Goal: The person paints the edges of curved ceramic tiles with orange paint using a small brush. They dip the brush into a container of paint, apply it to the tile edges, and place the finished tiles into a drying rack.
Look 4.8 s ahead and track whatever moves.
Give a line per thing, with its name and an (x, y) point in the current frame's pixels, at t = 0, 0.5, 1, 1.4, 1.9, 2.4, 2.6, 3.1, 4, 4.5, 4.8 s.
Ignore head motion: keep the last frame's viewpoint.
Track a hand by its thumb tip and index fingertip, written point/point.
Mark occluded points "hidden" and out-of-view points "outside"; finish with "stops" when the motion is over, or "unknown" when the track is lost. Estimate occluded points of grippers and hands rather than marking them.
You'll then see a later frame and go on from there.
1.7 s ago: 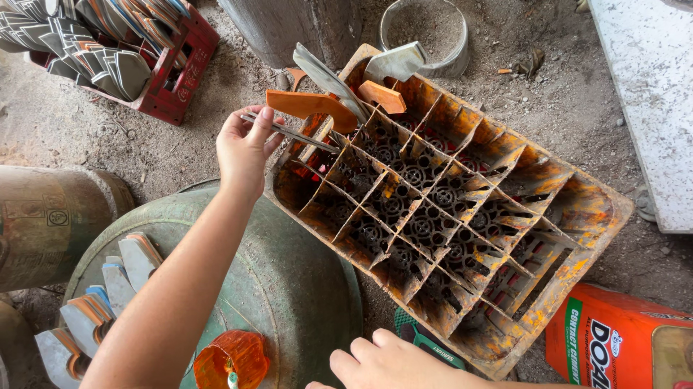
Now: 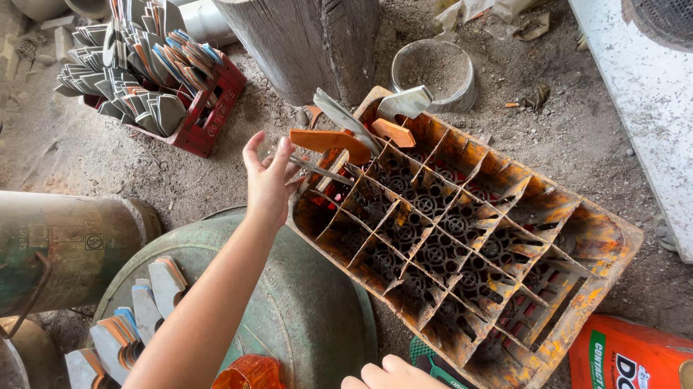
gray curved tile: (311, 168) (313, 174) (313, 177) (313, 177) (313, 177) (313, 177) (313, 177) (313, 177) (300, 168) (298, 174) (309, 164)
plain orange curved tile: (330, 142) (330, 142) (335, 142) (330, 148) (332, 144) (327, 144) (327, 144) (327, 144) (327, 144) (317, 132) (318, 132)
green and white toothbrush: outside outside outside outside outside outside outside (313, 303) outside stops
left hand: (283, 142)/(272, 139) (272, 135)/(281, 135) (297, 141)/(300, 127) (290, 129)/(298, 131) (295, 123)/(308, 115) (244, 102)/(244, 79) (76, 95)/(42, 67) (102, 255)/(89, 238) (274, 152)/(287, 141) (282, 146)/(288, 140) (298, 136)/(294, 130)
right hand: outside outside outside outside outside outside outside (357, 371)/(338, 320) (385, 247)/(383, 234) (323, 148)/(325, 133) (327, 140)/(332, 132)

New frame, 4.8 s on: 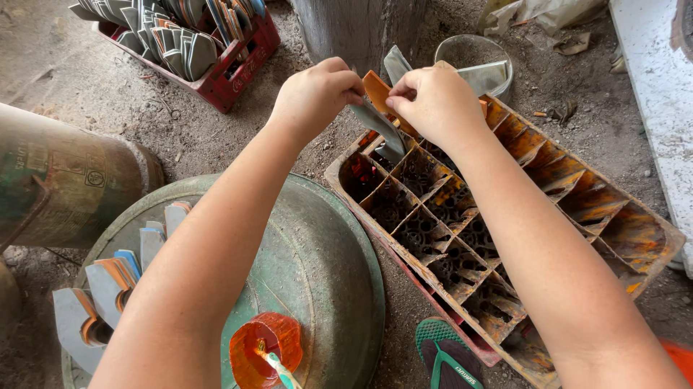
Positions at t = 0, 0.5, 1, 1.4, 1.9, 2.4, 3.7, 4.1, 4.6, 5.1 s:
gray curved tile: (379, 124) (380, 124) outside stops
plain orange curved tile: (382, 97) (382, 94) (324, 221) outside stops
orange curved tile with dark patches: (288, 314) (288, 314) (288, 314) (288, 314) (288, 314) (288, 314) outside outside outside outside
green and white toothbrush: (278, 367) (278, 367) (278, 367) (278, 367) (278, 367) (278, 367) (266, 380) (250, 383) (286, 346) (281, 360)
left hand: (360, 97)/(357, 91) (358, 86)/(356, 86) (286, 59)/(279, 41) (202, 195)/(193, 189) (218, 287)/(203, 280) (196, 323)/(188, 313) outside/(212, 369) outside/(211, 363) (202, 377)/(220, 350) (202, 379)/(221, 354)
right hand: (392, 106)/(396, 100) (387, 103)/(392, 101) (387, 87)/(390, 80) (297, 268)/(305, 255) (260, 357)/(264, 332) outside/(301, 352) (307, 328)/(307, 324) (295, 337)/(293, 323) (336, 321)/(347, 310) (332, 332)/(341, 321)

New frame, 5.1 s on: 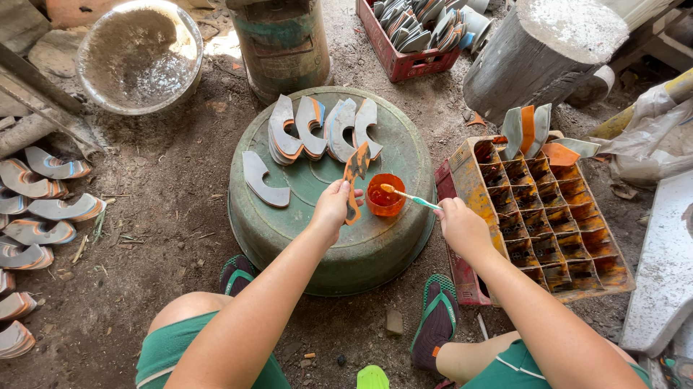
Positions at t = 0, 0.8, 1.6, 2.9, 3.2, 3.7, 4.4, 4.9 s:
orange curved tile with dark patches: (352, 179) (350, 182) (347, 179) (368, 188) (369, 189) (368, 186) (366, 182) (367, 177)
green and white toothbrush: (413, 198) (422, 190) (437, 170) (409, 191) (412, 189) (406, 187) (387, 197) (408, 180)
left hand: (345, 183)/(355, 182) (345, 184)/(354, 183) (341, 181)/(351, 181) (356, 191)/(367, 191) (356, 190)/(367, 188) (354, 188)/(366, 191) (342, 171)/(349, 181) (340, 164)/(348, 177)
right hand: (437, 211)/(443, 211) (447, 202)/(453, 201) (474, 186)/(477, 192) (424, 218)/(420, 202) (424, 218)/(418, 201) (422, 213)/(415, 196) (415, 217)/(409, 201) (423, 208)/(418, 192)

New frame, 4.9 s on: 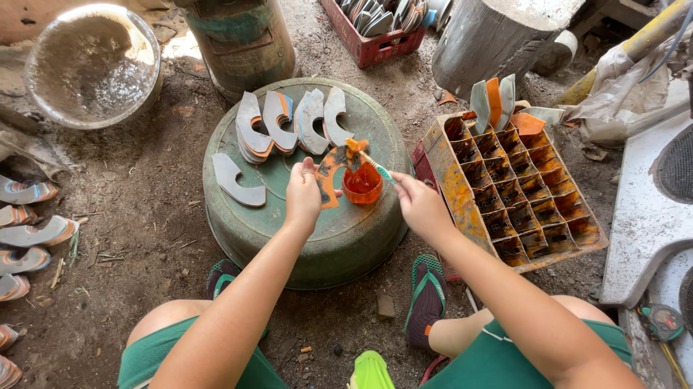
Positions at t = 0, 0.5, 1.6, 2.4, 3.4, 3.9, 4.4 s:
orange curved tile with dark patches: (329, 166) (323, 164) (328, 165) (330, 168) (323, 159) (321, 159) (345, 175)
green and white toothbrush: (375, 165) (374, 174) (379, 173) (368, 175) (384, 166) (395, 164) (385, 183)
left hand: (307, 156)/(317, 169) (303, 156)/(311, 167) (308, 159)/(315, 171) (300, 157)/(320, 172) (289, 151)/(312, 168) (297, 152)/(313, 167) (332, 206)/(326, 180)
right hand: (394, 192)/(388, 176) (398, 196)/(393, 185) (401, 196)/(398, 181) (384, 202)/(381, 186) (398, 194)/(397, 180) (410, 184)/(409, 175) (411, 189)/(408, 188)

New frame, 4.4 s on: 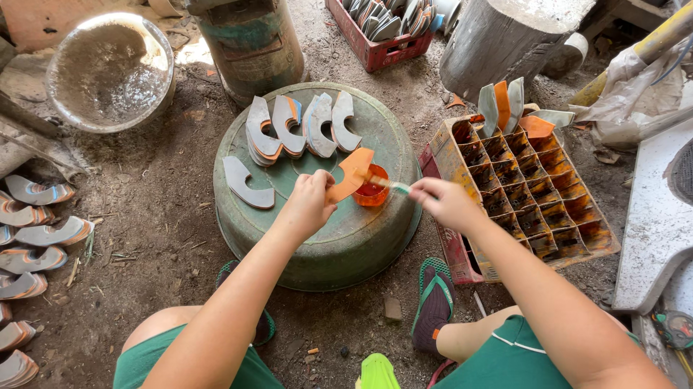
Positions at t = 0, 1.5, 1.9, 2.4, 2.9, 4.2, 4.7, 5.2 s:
orange curved tile with dark patches: (350, 177) (358, 184) (352, 176) (353, 173) (344, 165) (355, 167) (347, 165) (351, 156)
green and white toothbrush: (390, 185) (374, 180) (392, 167) (408, 163) (361, 193) (400, 152) (400, 148) (418, 147)
left hand: (337, 208)/(331, 183) (334, 211)/(334, 188) (333, 205)/(328, 181) (336, 203)/(326, 168) (331, 192)/(310, 134) (335, 202)/(312, 133) (327, 196)/(311, 134) (336, 181)/(308, 149)
right hand: (415, 191)/(413, 190) (403, 189)/(404, 185) (411, 183)/(411, 181) (421, 177)/(423, 179) (389, 207)/(379, 192) (419, 175)/(415, 160) (415, 178)/(409, 160) (429, 166)/(427, 152)

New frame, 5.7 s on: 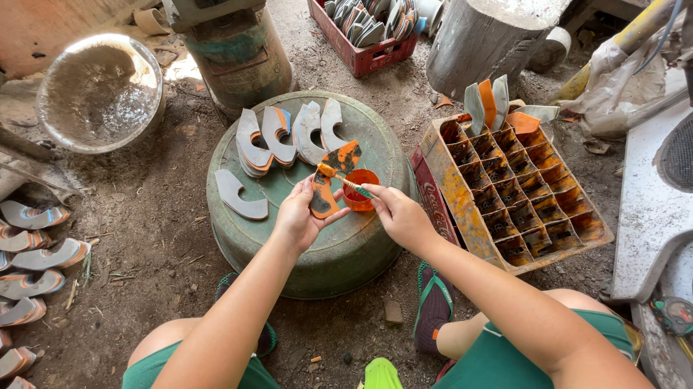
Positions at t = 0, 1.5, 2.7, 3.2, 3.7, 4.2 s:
orange curved tile with dark patches: (326, 173) (324, 150) (352, 188) (331, 179) (328, 184) (326, 183)
green and white toothbrush: (350, 184) (365, 165) (385, 131) (364, 175) (355, 191) (365, 175)
left hand: (305, 180)/(320, 172) (316, 175)/(305, 166) (327, 216)/(327, 191) (315, 211)/(310, 190) (307, 215)/(307, 191) (305, 214)/(303, 190)
right hand: (378, 201)/(369, 184) (367, 189)/(368, 188) (401, 155)/(396, 159) (387, 185)/(393, 184) (380, 190)/(387, 189) (381, 193)/(389, 193)

